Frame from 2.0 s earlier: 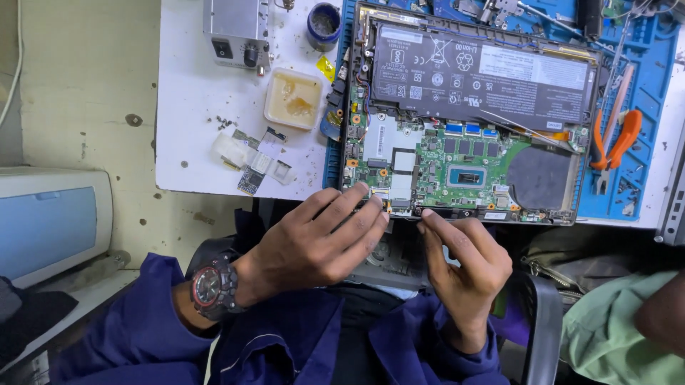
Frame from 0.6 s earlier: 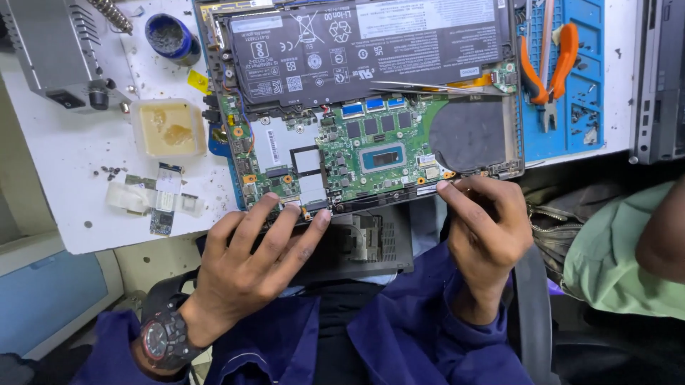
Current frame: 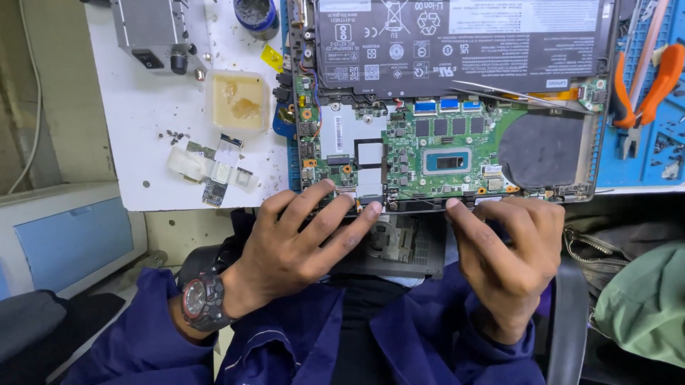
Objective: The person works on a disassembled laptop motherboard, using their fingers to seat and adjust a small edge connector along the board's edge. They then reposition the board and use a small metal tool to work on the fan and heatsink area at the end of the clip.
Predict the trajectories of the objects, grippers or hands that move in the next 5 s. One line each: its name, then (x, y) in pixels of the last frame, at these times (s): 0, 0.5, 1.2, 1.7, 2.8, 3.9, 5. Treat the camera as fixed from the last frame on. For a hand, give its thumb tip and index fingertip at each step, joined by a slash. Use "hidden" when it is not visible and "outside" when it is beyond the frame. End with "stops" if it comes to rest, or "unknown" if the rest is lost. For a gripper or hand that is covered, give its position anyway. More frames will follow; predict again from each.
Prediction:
left hand: (352, 209)/(375, 204) (350, 217)/(360, 208) (348, 220)/(361, 201) (355, 218)/(366, 200) (363, 206)/(374, 200) (362, 210)/(383, 205) (398, 210)/(401, 197)
right hand: (456, 206)/(451, 204) (450, 206)/(449, 205) (393, 200)/(396, 197) (385, 191)/(385, 187) (416, 199)/(395, 190) (444, 198)/(430, 194) (468, 205)/(443, 190)

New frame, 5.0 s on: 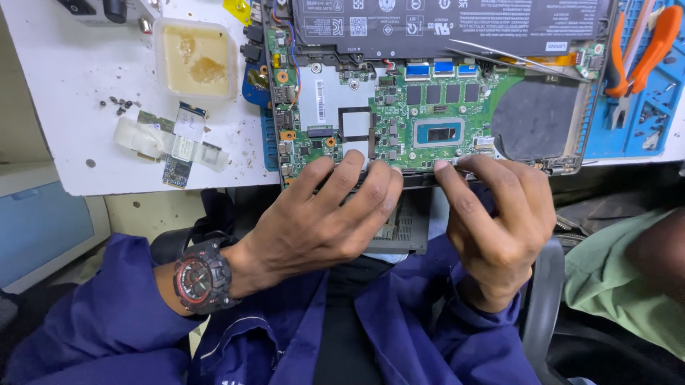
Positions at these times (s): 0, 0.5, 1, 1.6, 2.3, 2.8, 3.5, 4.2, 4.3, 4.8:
left hand: (388, 187)/(390, 172) (431, 219)/(438, 185) (429, 202)/(436, 175) (430, 200)/(438, 168) (435, 204)/(458, 176) (438, 200)/(455, 172) (435, 198)/(458, 160) (428, 197)/(447, 161) (426, 202)/(446, 163) (435, 195)/(448, 165)
right hand: (464, 180)/(436, 164) (489, 169)/(486, 165) (490, 165)/(485, 170) (490, 162)/(475, 164) (551, 181)/(540, 172) (523, 162)/(517, 155) (517, 164)/(516, 160) (521, 159)/(511, 159) (520, 161)/(509, 154) (515, 162)/(503, 165)

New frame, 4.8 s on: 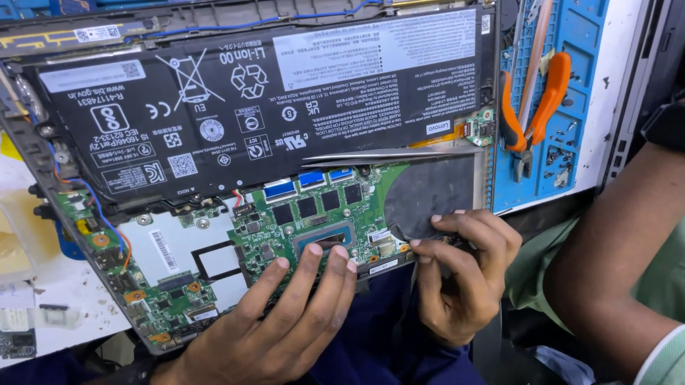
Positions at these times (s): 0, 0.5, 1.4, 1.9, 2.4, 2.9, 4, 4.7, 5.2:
open laptop with exposed motherboard and battery: (294, 155) (294, 155) (294, 155) (293, 157) (270, 194) (287, 181) (312, 158) stops
metal tweezers: (394, 156) (394, 156) (394, 156) (394, 156) (394, 156) (394, 156) (533, 166) (519, 147) (514, 136)
left hand: (342, 310)/(356, 263) (347, 310)/(360, 266) (198, 346)/(45, 334) (132, 377)/(56, 291) (145, 375)/(63, 299) (145, 345)/(59, 265) (317, 302)/(351, 258) (351, 267)/(362, 224) (358, 299)/(373, 246)
right hand: (428, 247)/(419, 243) (439, 244)/(418, 246) (388, 271)/(392, 227) (391, 255)/(397, 226) (397, 253)/(415, 212) (382, 282)/(391, 239) (537, 192)/(541, 181) (519, 165)/(530, 160) (519, 166)/(528, 160)

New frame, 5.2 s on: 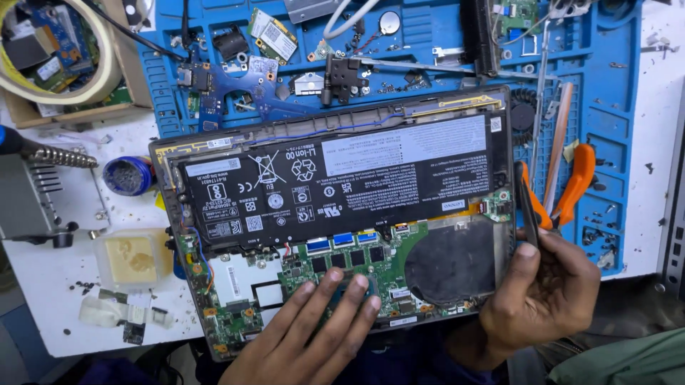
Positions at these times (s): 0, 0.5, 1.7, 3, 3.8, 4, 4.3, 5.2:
open laptop with exposed motherboard and battery: (334, 225) (334, 225) (334, 225) (177, 274) (251, 236) (260, 234) (276, 237) (276, 238)
metal tweezers: (529, 214) (518, 214) (533, 213) hidden (357, 284) (382, 288) (388, 274) (400, 316)
left hand: (361, 350)/(378, 303) (397, 327)/(414, 284) (386, 335)/(397, 319) (172, 330)/(88, 288) (216, 348)/(98, 286) (222, 364)/(103, 287) (214, 362)/(111, 282) (204, 355)/(132, 288)
right hand: (535, 243)/(546, 237) (529, 239)/(538, 231) (535, 234)/(521, 218) unknown

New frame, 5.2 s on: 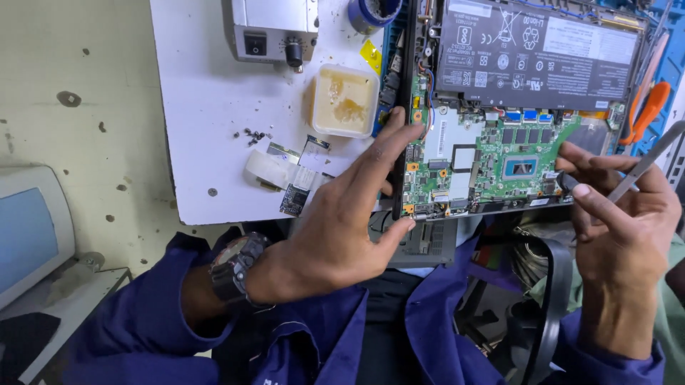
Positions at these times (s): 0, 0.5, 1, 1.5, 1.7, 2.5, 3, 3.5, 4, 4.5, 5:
open laptop with exposed motherboard and battery: (522, 107) (544, 135) (564, 162) (560, 164) (554, 159) (544, 146) (506, 121) (495, 116) (523, 122) stops
metal tweezers: (642, 168) (654, 166) (671, 163) (673, 164) (668, 162) (669, 168) (629, 178) (650, 207) (613, 249) (563, 263) (573, 264)
black cooling fan and heatsink assembly: hidden hidden hidden hidden hidden hidden hidden (445, 241) (445, 241) (413, 230) (422, 234)
left hand: (414, 227)/(417, 128) (459, 235)/(441, 135) (472, 251)/(483, 153) (483, 252)/(494, 144) (485, 248)/(491, 143) (473, 246)/(466, 145) (425, 233)/(404, 130) (427, 229)/(423, 150) (442, 239)/(443, 162) (369, 259)/(389, 229) (398, 245)/(385, 237)
right hand: (575, 189)/(596, 168) (599, 184)/(618, 175) (609, 187)/(624, 177) (614, 184)/(626, 176) (612, 180)/(623, 175) (612, 183)/(622, 177) (577, 191)/(592, 184) (605, 209)/(624, 205) (598, 238)/(597, 239) (566, 265)/(561, 266) (574, 265)/(570, 265)

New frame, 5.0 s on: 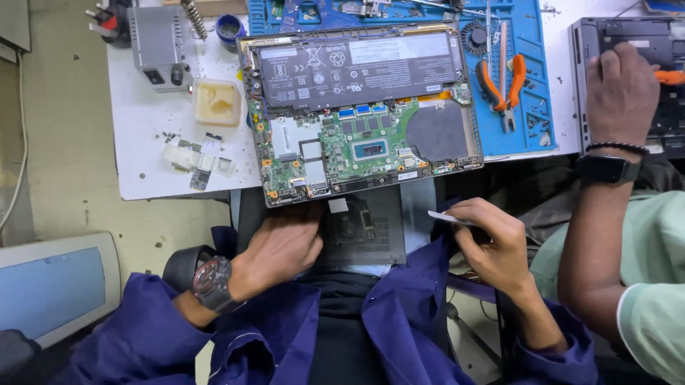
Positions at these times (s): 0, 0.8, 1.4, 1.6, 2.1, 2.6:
metal tweezers: (454, 219) (511, 205) (502, 204) (501, 202) (457, 165) (429, 149)
black cooling fan and heatsink assembly: (345, 226) (409, 146) (436, 133) (434, 134) (431, 132) (422, 120)
left hand: (319, 236)/(311, 232) (342, 176)/(373, 135) (392, 167)/(397, 132) (391, 170)/(395, 134) (357, 195)/(358, 149) (349, 177)/(343, 146)
right hand: (458, 221)/(449, 219) (492, 205)/(491, 204) (485, 200)/(484, 203) (486, 198)/(483, 201) (468, 161)/(447, 144) (436, 136)/(428, 127)

